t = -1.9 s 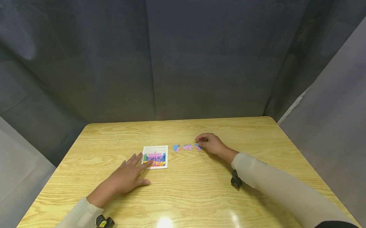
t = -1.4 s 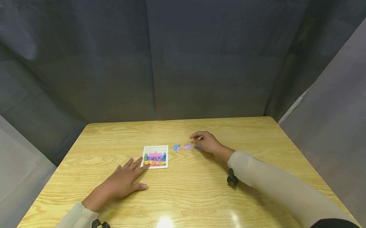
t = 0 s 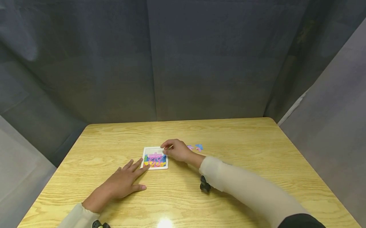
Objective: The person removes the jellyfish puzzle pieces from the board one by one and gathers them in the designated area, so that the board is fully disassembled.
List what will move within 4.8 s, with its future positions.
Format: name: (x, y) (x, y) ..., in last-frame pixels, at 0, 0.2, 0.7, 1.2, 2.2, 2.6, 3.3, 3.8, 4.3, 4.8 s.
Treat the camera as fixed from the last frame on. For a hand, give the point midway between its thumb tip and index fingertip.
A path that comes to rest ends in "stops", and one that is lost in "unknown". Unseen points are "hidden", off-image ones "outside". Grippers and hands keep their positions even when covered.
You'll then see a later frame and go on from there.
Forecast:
green and pink puzzle piece: (148, 158) (148, 158) (148, 158) (148, 158) (148, 158) (148, 157) (148, 157) (148, 156) (151, 155) (156, 156)
right hand: (168, 149) (165, 150) (160, 154) (158, 157) (158, 158) (158, 158) (157, 156) (157, 154) (159, 153) (164, 154)

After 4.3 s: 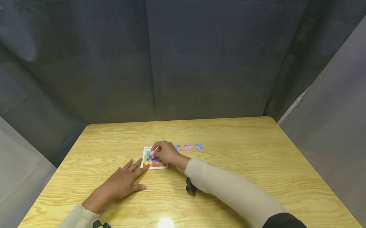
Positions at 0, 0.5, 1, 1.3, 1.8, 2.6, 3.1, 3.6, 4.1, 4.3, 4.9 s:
green and pink puzzle piece: (150, 155) (156, 155) (164, 156) (170, 156) (176, 157) (178, 159) (177, 159) (177, 159) (177, 159) (177, 159) hidden
right hand: (159, 153) (164, 154) (172, 153) (178, 154) (184, 154) (185, 156) (185, 156) (184, 154) (178, 151) (174, 151) (166, 152)

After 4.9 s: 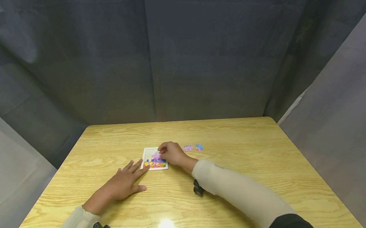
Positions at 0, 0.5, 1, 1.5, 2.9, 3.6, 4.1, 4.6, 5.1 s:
pink and purple puzzle piece: (156, 158) (155, 158) (156, 158) (156, 157) (156, 156) (166, 156) (175, 157) (186, 157) (191, 157)
right hand: (166, 153) (162, 156) (162, 157) (162, 156) (162, 153) (172, 152) (181, 152) (191, 152) (195, 153)

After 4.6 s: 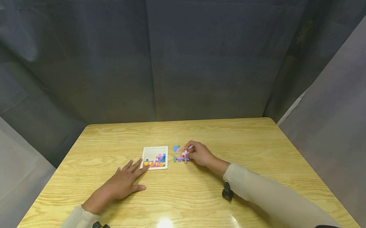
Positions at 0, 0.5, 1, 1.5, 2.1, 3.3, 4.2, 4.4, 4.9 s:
right hand: (191, 152) (195, 153) (195, 155) (187, 153) (174, 155) (169, 153) (169, 155) (169, 155) (172, 152)

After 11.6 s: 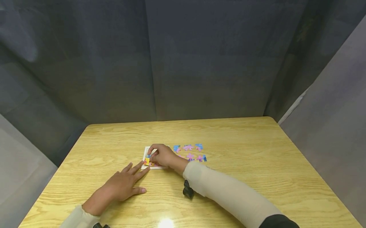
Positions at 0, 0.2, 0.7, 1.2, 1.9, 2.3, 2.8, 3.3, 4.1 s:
yellow corner puzzle piece with blue tab: (148, 161) (148, 160) (148, 160) (150, 158) (164, 162) (173, 167) (179, 170) stops
right hand: (156, 157) (156, 155) (156, 155) (158, 153) (172, 157) (180, 162) (185, 166) (185, 167) (165, 160)

